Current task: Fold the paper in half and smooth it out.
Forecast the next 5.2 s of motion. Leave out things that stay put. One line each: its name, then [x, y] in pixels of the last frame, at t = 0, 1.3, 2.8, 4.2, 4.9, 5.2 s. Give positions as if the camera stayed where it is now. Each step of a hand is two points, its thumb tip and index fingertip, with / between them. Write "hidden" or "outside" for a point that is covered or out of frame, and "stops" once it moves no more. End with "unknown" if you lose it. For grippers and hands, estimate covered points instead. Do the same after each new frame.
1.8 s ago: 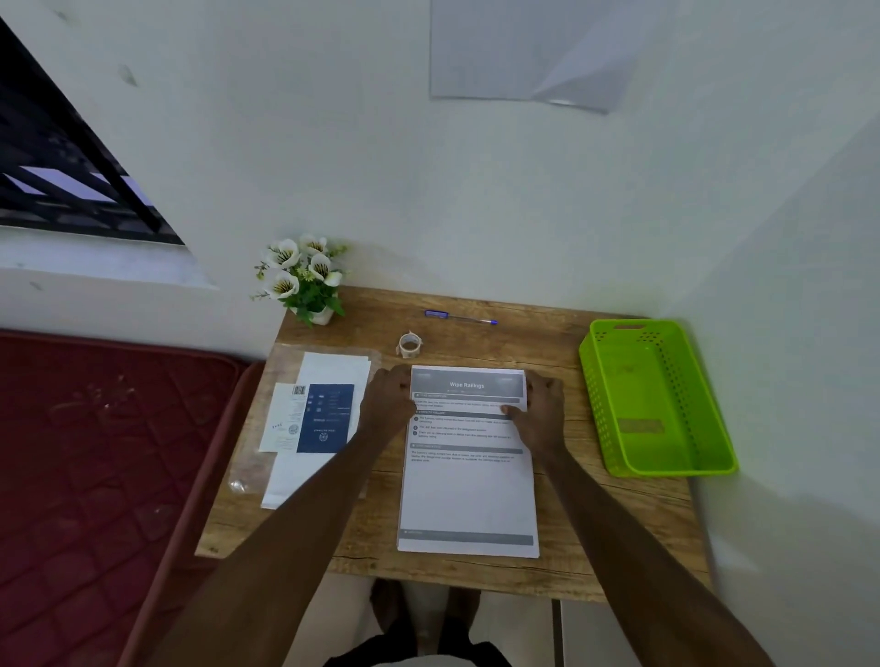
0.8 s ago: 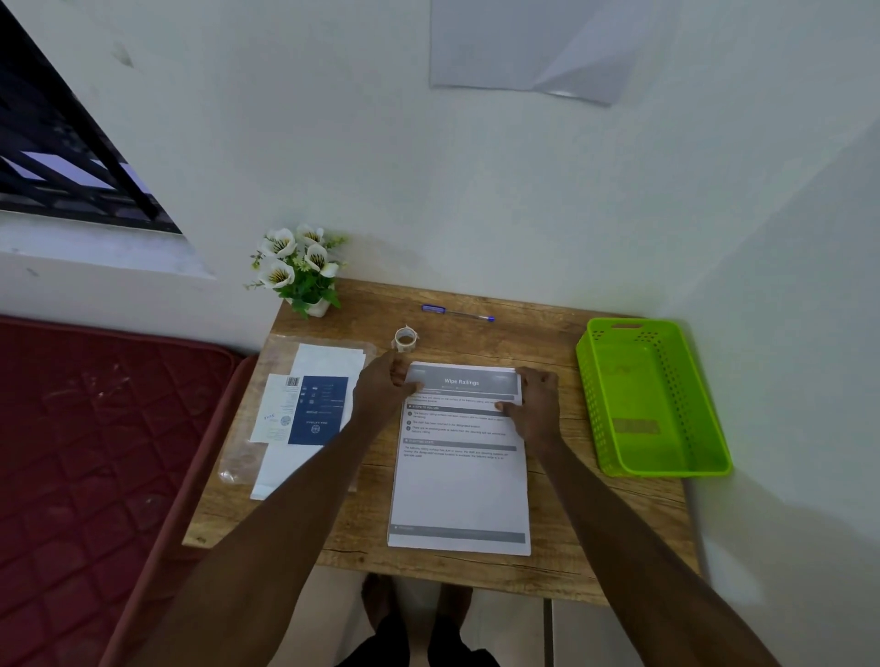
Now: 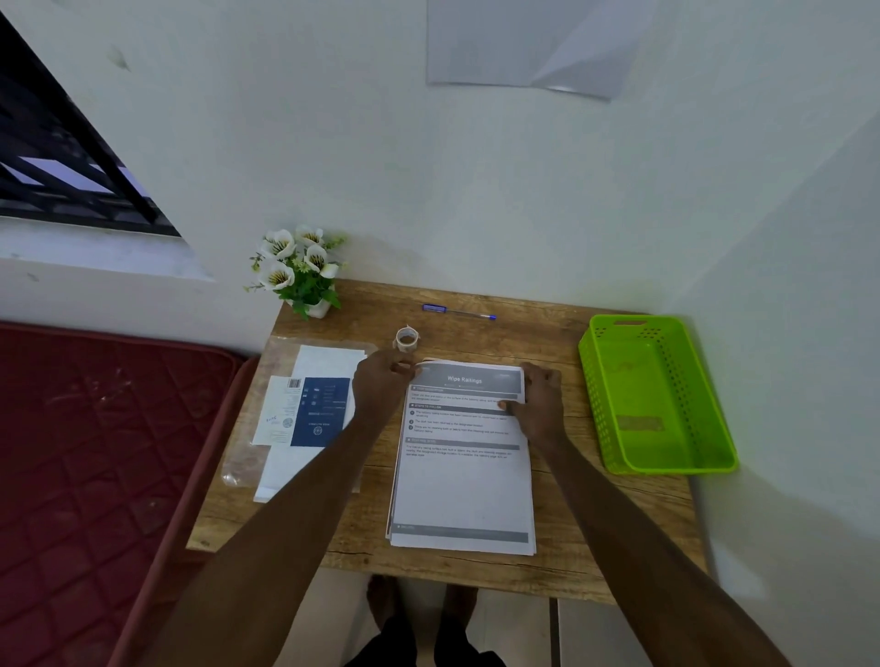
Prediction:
printed white paper sheet: [462, 455] [457, 461] [453, 475] [454, 474] [458, 462] [460, 465]
left hand: [416, 368]/[413, 363] [409, 396]/[413, 384] [432, 435]/[436, 397] [417, 417]/[412, 402] [411, 416]/[420, 406] [414, 429]/[426, 423]
right hand: [501, 405]/[522, 371] [508, 412]/[509, 392] [456, 466]/[468, 410] [494, 438]/[509, 419] [512, 426]/[504, 429] [498, 447]/[496, 439]

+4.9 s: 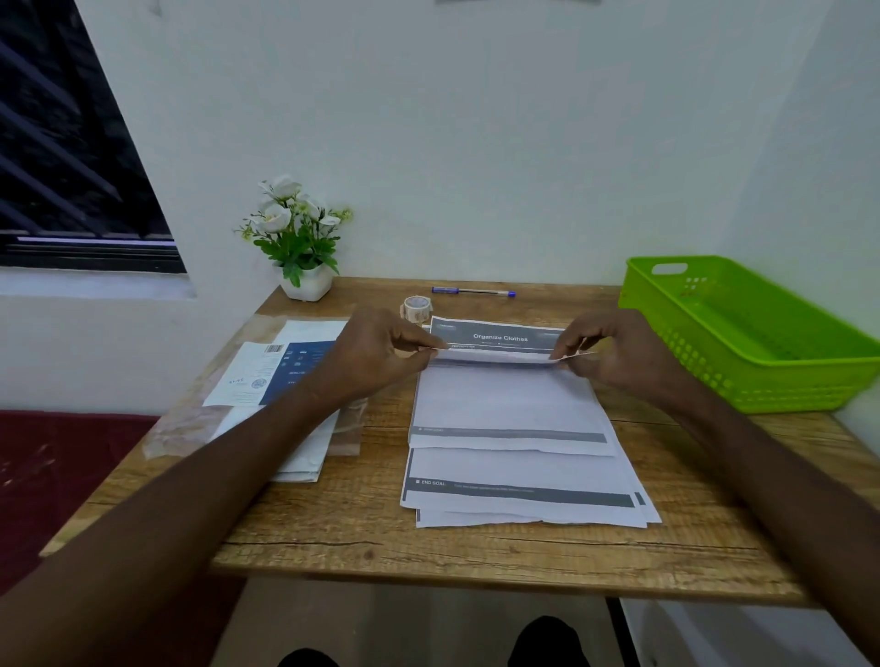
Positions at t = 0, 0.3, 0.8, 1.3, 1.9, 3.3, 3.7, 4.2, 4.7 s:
printed white paper sheet: [505, 393] [507, 401] [492, 402] [489, 402] [504, 398] [500, 364] [501, 373] [492, 383] [486, 387]
left hand: [431, 351]/[442, 336] [435, 374]/[451, 364] [470, 387]/[480, 354] [470, 385]/[471, 356] [436, 388]/[438, 348] [421, 344]/[427, 330] [441, 377]/[448, 358] [466, 400]/[468, 362] [475, 415]/[471, 362]
right hand: [566, 366]/[558, 358] [554, 394]/[549, 377] [504, 399]/[494, 347] [512, 405]/[504, 355] [554, 398]/[545, 359] [571, 349]/[570, 340] [553, 384]/[550, 369] [515, 409]/[510, 368] [498, 426]/[496, 362]

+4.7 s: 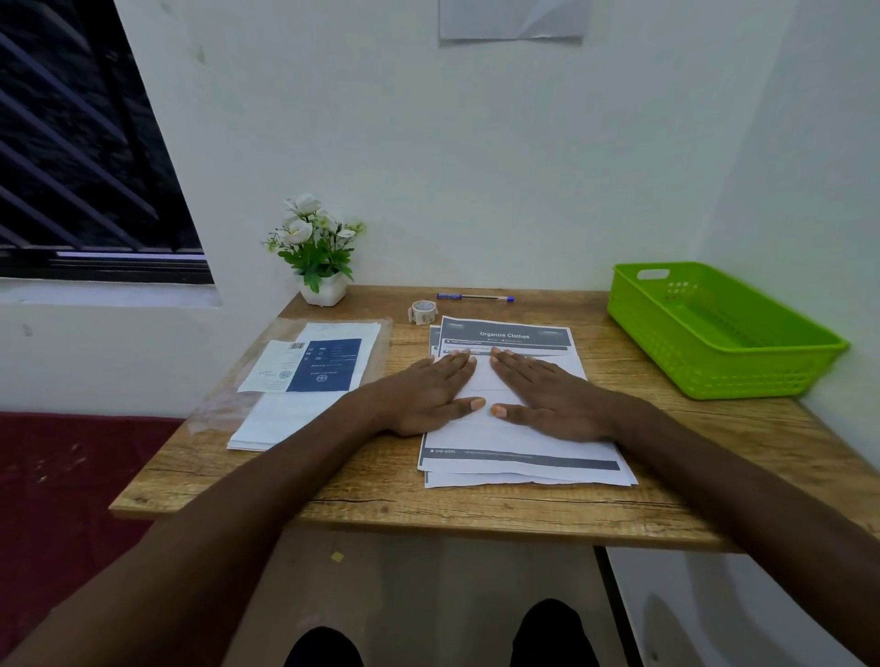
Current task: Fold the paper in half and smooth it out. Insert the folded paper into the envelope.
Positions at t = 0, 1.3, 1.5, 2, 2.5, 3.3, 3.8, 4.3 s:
white envelope: [289, 410] [289, 410] [289, 410] [304, 421] [265, 437] [163, 515] [77, 513] [190, 549]
left hand: [476, 400]/[472, 356] [286, 454]/[287, 431] [295, 451]/[292, 426] [301, 446]/[304, 430] [262, 469]/[270, 451] [105, 576]/[83, 594] unknown
right hand: [497, 409]/[495, 356] [362, 446]/[368, 409] [341, 430]/[340, 403] [333, 441]/[332, 417] [329, 435]/[325, 421] [282, 479]/[283, 442] [220, 509]/[248, 457] [187, 491]/[201, 443]

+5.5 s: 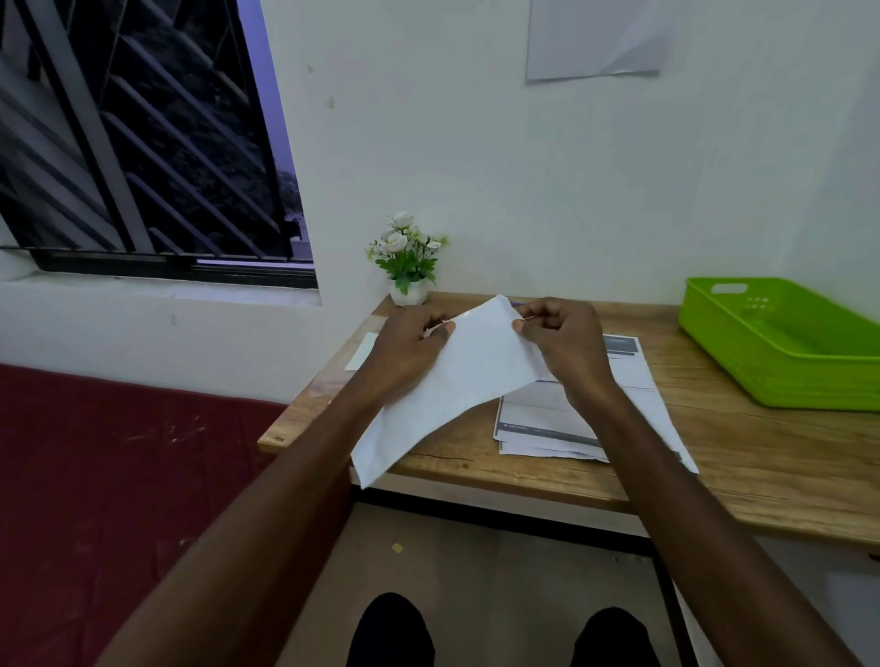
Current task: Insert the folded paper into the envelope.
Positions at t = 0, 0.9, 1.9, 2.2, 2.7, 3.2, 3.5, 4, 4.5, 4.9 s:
printed white paper sheet: [626, 371] [626, 371] [626, 371] [626, 371] [626, 371] [626, 371] [626, 371] [626, 371] [572, 351] [583, 332]
white envelope: [447, 377] [504, 349] [496, 343] [495, 340] [499, 340] [505, 339] [504, 341] [472, 335] [465, 334] [463, 334]
left hand: [448, 321]/[467, 314] [522, 394]/[513, 307] [509, 382]/[512, 299] [507, 379]/[513, 295] [512, 377]/[516, 291] [513, 377]/[524, 286] [510, 380]/[526, 295] [482, 364]/[491, 303] [479, 363]/[488, 303] [478, 362]/[482, 303]
right hand: [519, 325]/[517, 318] [573, 342]/[570, 337] [561, 335]/[551, 324] [561, 311]/[550, 314] [546, 322]/[535, 320] [559, 313]/[529, 314] [556, 318]/[526, 320] [599, 350]/[606, 343] [608, 387]/[614, 359] [620, 337]/[622, 324]

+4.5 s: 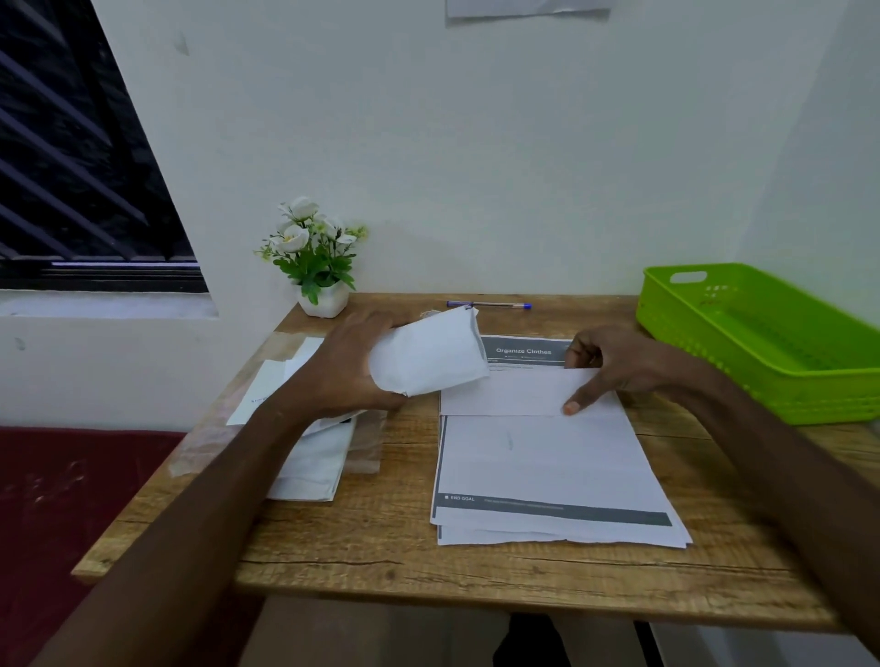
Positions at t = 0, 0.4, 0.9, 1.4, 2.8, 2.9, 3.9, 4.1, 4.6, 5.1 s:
printed white paper sheet: [525, 391] [538, 365] [561, 316] [536, 345] hidden hidden hidden hidden hidden hidden
white envelope: [388, 363] [385, 363] [377, 352] [387, 360] [417, 369] [422, 369] [434, 380] [436, 382] [436, 380] [440, 386]
left hand: [408, 400]/[415, 319] [407, 399]/[408, 318] [402, 386]/[391, 308] [409, 398]/[403, 317] [440, 409]/[441, 318] [443, 410]/[443, 316] [453, 424]/[458, 324] [455, 427]/[461, 325] [456, 427]/[457, 325] [457, 431]/[466, 329]
right hand: [568, 417]/[572, 376] [578, 352]/[580, 334] [607, 317]/[609, 301] [573, 338]/[577, 323] [523, 363]/[517, 353] [523, 364]/[518, 351] [540, 360]/[533, 353] [534, 373]/[534, 361] [526, 376]/[532, 342] [544, 362]/[540, 366]

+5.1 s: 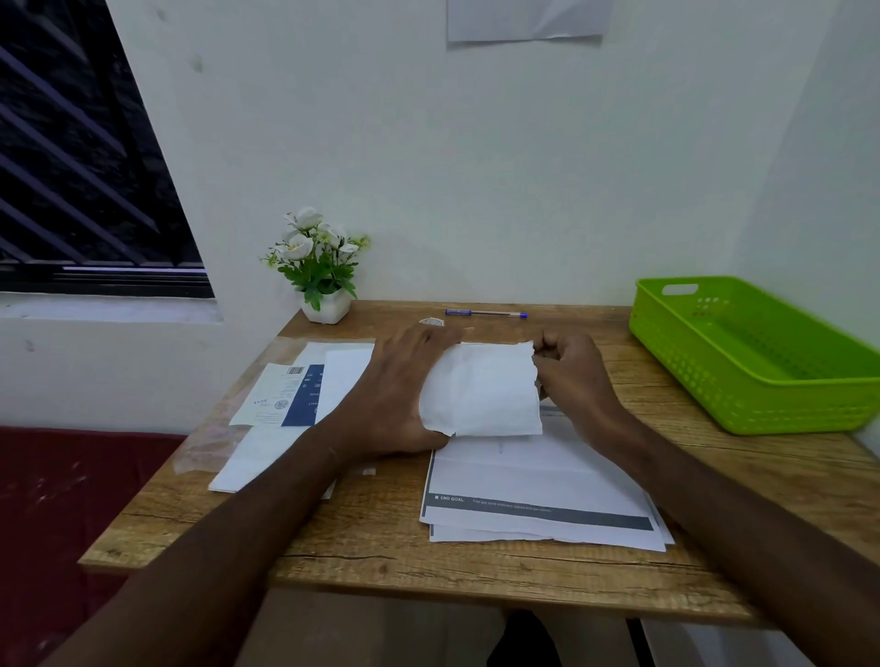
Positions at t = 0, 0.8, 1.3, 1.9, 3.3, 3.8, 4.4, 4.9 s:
white envelope: [436, 391] [427, 386] [433, 398] [445, 392] [434, 431] [446, 423] [446, 423] [469, 404]
left hand: [452, 433]/[462, 335] [452, 430]/[461, 341] [465, 419]/[465, 348] [450, 392]/[435, 348] [446, 391]/[432, 377] [447, 393]/[431, 379] [440, 380]/[436, 370] [447, 363]/[446, 360]
right hand: [537, 369]/[534, 372] [522, 396]/[511, 383] [523, 362]/[505, 371] [524, 375]/[520, 365] [470, 402]/[472, 351] [495, 382]/[510, 331] [498, 394]/[498, 358] [524, 357]/[523, 354]

